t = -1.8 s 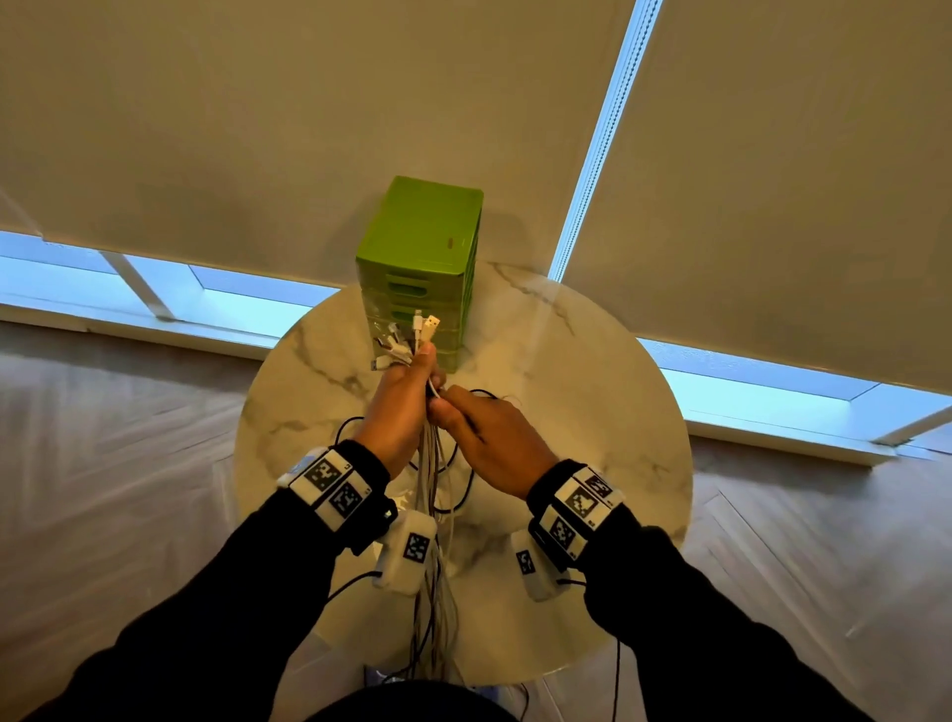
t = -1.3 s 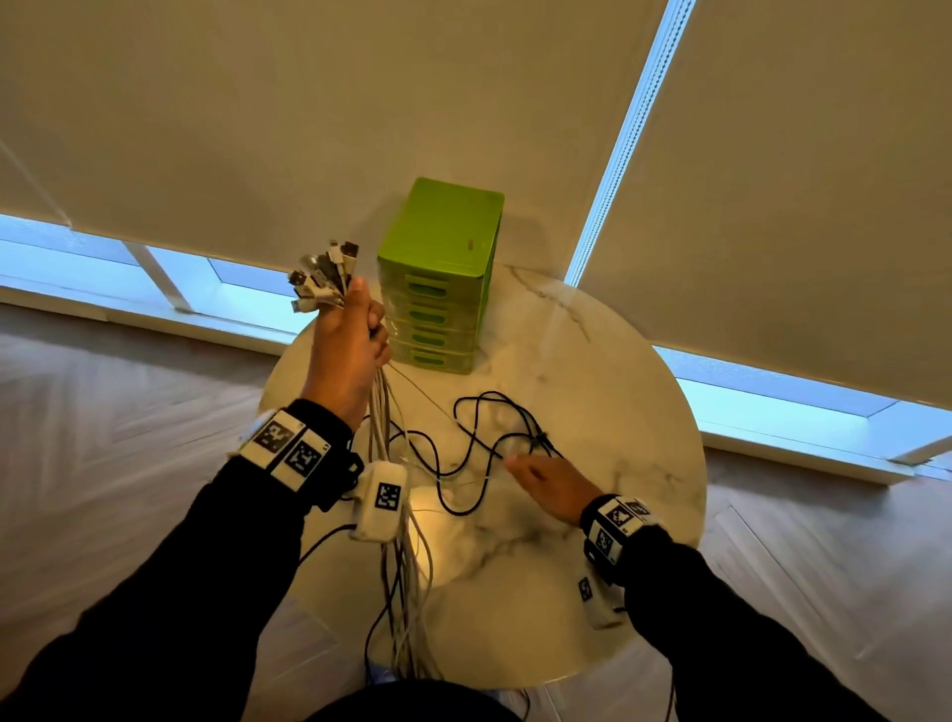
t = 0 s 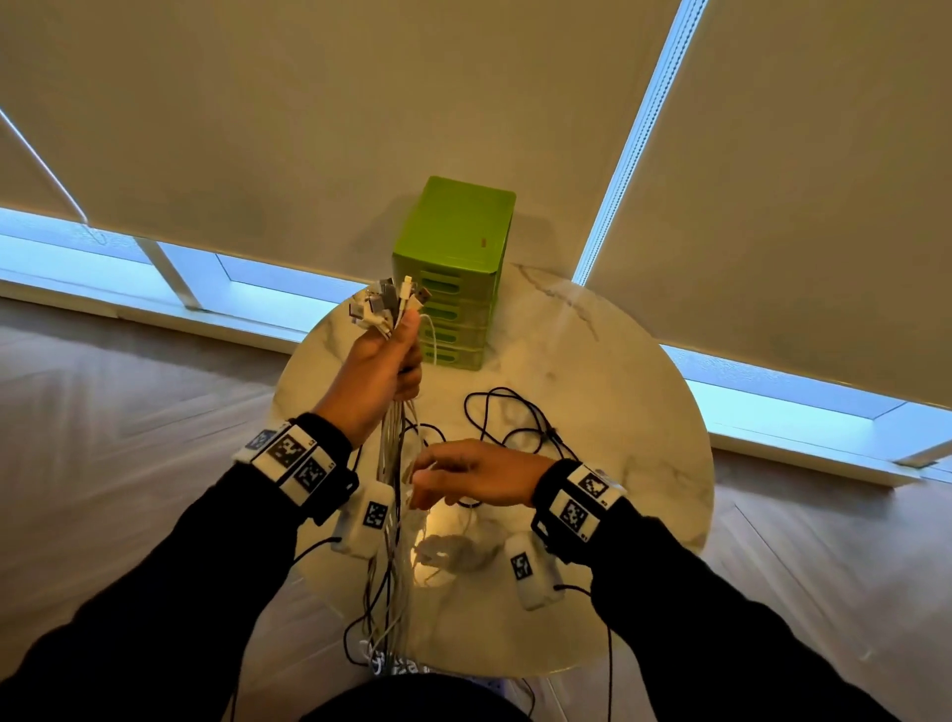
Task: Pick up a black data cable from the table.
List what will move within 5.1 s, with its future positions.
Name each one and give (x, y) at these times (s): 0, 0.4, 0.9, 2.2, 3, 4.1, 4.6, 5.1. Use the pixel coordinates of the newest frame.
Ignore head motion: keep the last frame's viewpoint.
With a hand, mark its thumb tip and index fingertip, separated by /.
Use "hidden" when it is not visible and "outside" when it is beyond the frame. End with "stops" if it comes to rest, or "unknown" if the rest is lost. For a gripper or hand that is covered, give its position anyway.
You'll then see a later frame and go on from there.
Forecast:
bundle of mostly white data cables: (394, 390) (375, 385) (414, 396) (437, 385) (737, 506) (782, 543) (757, 532) (774, 556)
left hand: (411, 314)/(405, 352) (385, 303)/(381, 342) (441, 339)/(434, 373) (464, 349)/(468, 370) (831, 483)/(793, 485) (828, 497)/(833, 509) (794, 475)/(789, 492) (854, 530)/(867, 563)
right hand: (416, 478)/(414, 484) (458, 431)/(462, 431) (495, 352)/(491, 368) (508, 363)/(498, 389) (777, 624)/(771, 580) (793, 598)/(835, 552) (862, 531)/(830, 575) (723, 580)/(761, 520)

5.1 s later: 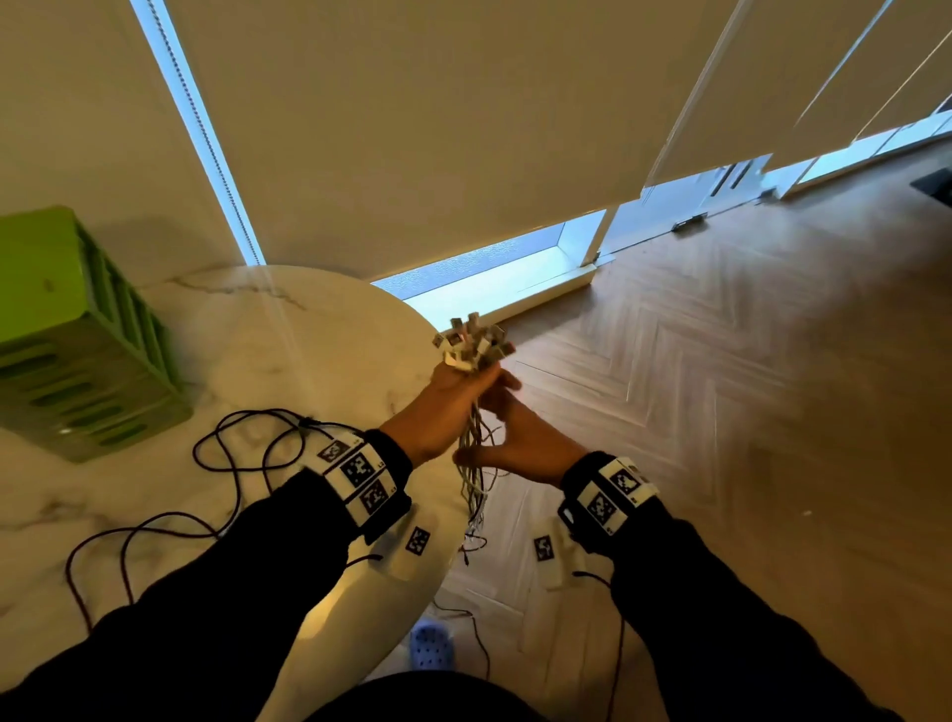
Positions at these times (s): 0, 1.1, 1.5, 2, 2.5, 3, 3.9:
bundle of mostly white data cables: (472, 409) (594, 395) (579, 398) (421, 423) (220, 473) (203, 496) (207, 478)
black data cable: (234, 469) (234, 469) (234, 469) (234, 469) (234, 469) (274, 454) (202, 450)
left hand: (494, 357)/(515, 373) (560, 427)/(540, 422) (561, 388)/(570, 373) (428, 374)/(450, 412) (168, 399)/(165, 433) (163, 426)/(155, 461) (162, 404)/(219, 422)
right hand: (454, 453)/(462, 385) (606, 357)/(605, 387) (554, 379)/(567, 401) (411, 507)/(428, 501) (266, 579)/(298, 538) (330, 446)/(333, 450) (192, 449)/(203, 427)

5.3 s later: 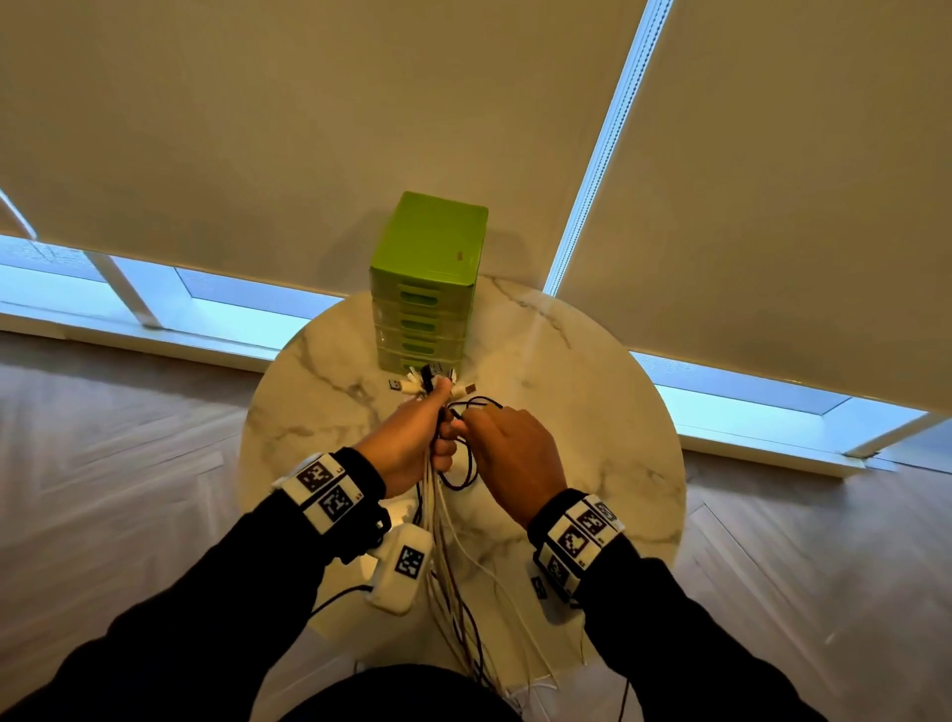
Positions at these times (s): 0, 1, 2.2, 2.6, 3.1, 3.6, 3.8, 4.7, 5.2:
bundle of mostly white data cables: (433, 454) (383, 412) (364, 407) (407, 435) (391, 427) (332, 390) (383, 419) (312, 384) (413, 407)
black data cable: (467, 444) (480, 452) (457, 437) (483, 398) (473, 411) (435, 461) (434, 383) (395, 448) (458, 358)
left hand: (445, 374)/(453, 413) (394, 347)/(400, 366) (379, 341)/(385, 348) (421, 365)/(439, 382) (397, 359)/(405, 372) (348, 317)/(347, 328) (412, 364)/(423, 370) (301, 319)/(295, 333) (445, 343)/(448, 376)
right hand: (460, 426)/(475, 441) (516, 437)/(528, 468) (484, 446)/(510, 475) (434, 377)/(435, 394) (406, 439)/(416, 441) (464, 454)/(487, 484) (461, 364)/(458, 393) (444, 492)/(462, 522) (472, 370)/(476, 397)

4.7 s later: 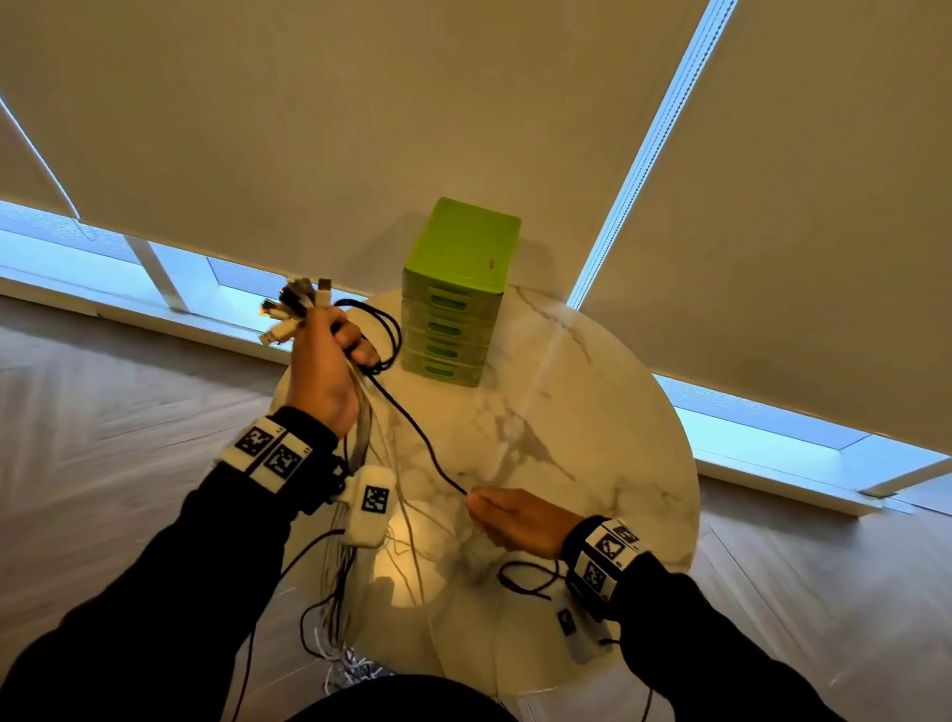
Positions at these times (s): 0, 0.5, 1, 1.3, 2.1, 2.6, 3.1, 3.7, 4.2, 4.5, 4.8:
bundle of mostly white data cables: (347, 380) (443, 410) (525, 432) (568, 462) (611, 469) (704, 540) (708, 563) (656, 515) (655, 506) (623, 483) (627, 482)
black data cable: (431, 450) (495, 369) (579, 439) (621, 463) (663, 519) (812, 568) (761, 595) (773, 521) (696, 532) (671, 498) (683, 540)
left hand: (341, 316)/(336, 330) (480, 351)/(478, 382) (571, 383)/(551, 403) (613, 423)/(602, 436) (654, 419)/(640, 432) (784, 503)/(758, 521) (762, 517)/(754, 536) (702, 462)/(694, 483) (696, 457)/(688, 480) (654, 423)/(651, 451) (659, 426)/(654, 447)
right hand: (465, 496)/(480, 527) (503, 378)/(505, 406) (605, 463)/(613, 485) (608, 481)/(614, 497) (690, 619)/(721, 572) (776, 637)/(763, 664) (684, 620)/(703, 572) (794, 576)/(774, 582) (666, 571)/(677, 529) (697, 524)/(681, 537) (727, 627)/(736, 618)

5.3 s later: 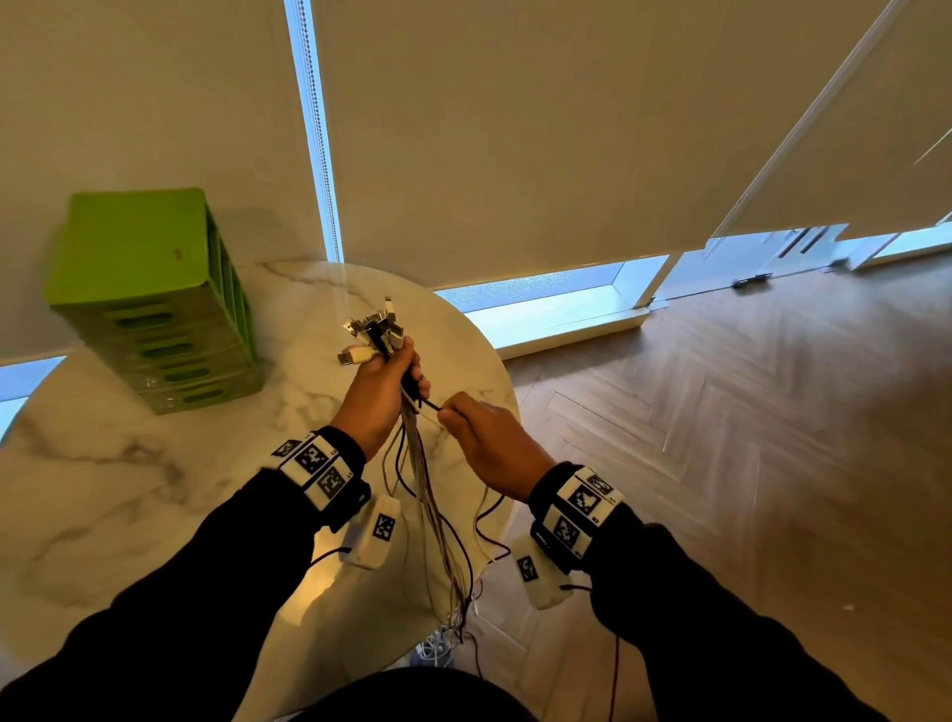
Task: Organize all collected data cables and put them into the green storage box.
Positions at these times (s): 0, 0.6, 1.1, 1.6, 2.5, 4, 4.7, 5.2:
bundle of mostly white data cables: (406, 405) (398, 408) (378, 405) (363, 417) outside (112, 386) (163, 352) (184, 385)
black data cable: (437, 408) (434, 430) (460, 428) (376, 470) (25, 591) (117, 434) (163, 395) (190, 429)
left hand: (407, 339)/(415, 364) (403, 340)/(408, 365) (375, 328)/(378, 343) (383, 355)/(400, 361) (145, 581)/(171, 555) (186, 468)/(201, 488) (140, 508)/(186, 482) (204, 471)/(214, 519)
right hand: (443, 410)/(446, 424) (443, 456)/(435, 413) (529, 474)/(541, 476) (346, 415)/(339, 423) outside (23, 333)/(43, 356) (104, 278)/(84, 275) (103, 314)/(82, 317)

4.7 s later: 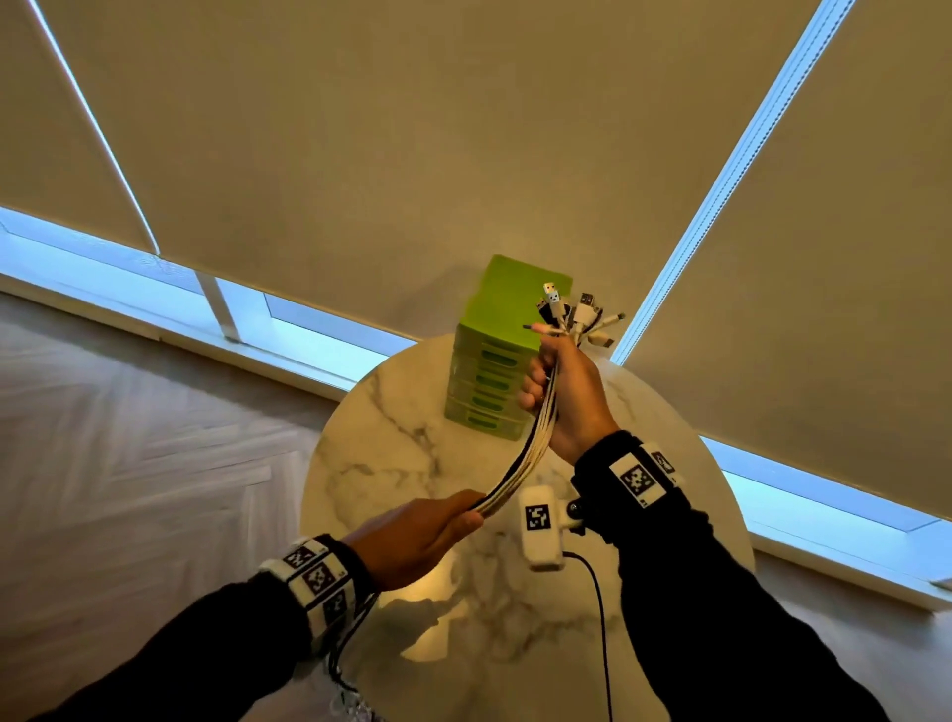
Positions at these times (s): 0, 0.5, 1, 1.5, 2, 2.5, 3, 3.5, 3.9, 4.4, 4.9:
bundle of mostly white data cables: (546, 409) (541, 439) (525, 517) (493, 511) (434, 494) (443, 461) (453, 462) (471, 473) (525, 442) (537, 427) (499, 452)
black data cable: (528, 439) (526, 473) (524, 552) (502, 533) (446, 509) (465, 506) (423, 479) (457, 470) (522, 449) (537, 435) (502, 457)
left hand: (481, 516)/(498, 509) (516, 511)/(500, 553) (497, 549)/(470, 545) (477, 518)/(464, 525) (399, 510)/(378, 512) (373, 449)/(376, 471) (431, 426)/(443, 409) (464, 427)/(486, 399) (502, 547)/(515, 499) (507, 570)/(488, 570) (445, 532)/(432, 526)
right hand: (540, 340)/(528, 333) (525, 363)/(509, 357) (481, 477)/(467, 470) (453, 486)/(455, 521) (419, 528)/(411, 491) (433, 493)/(418, 439) (413, 510)/(439, 457) (433, 504)/(431, 507) (484, 440)/(488, 464) (508, 403)/(521, 430) (462, 453)/(500, 490)

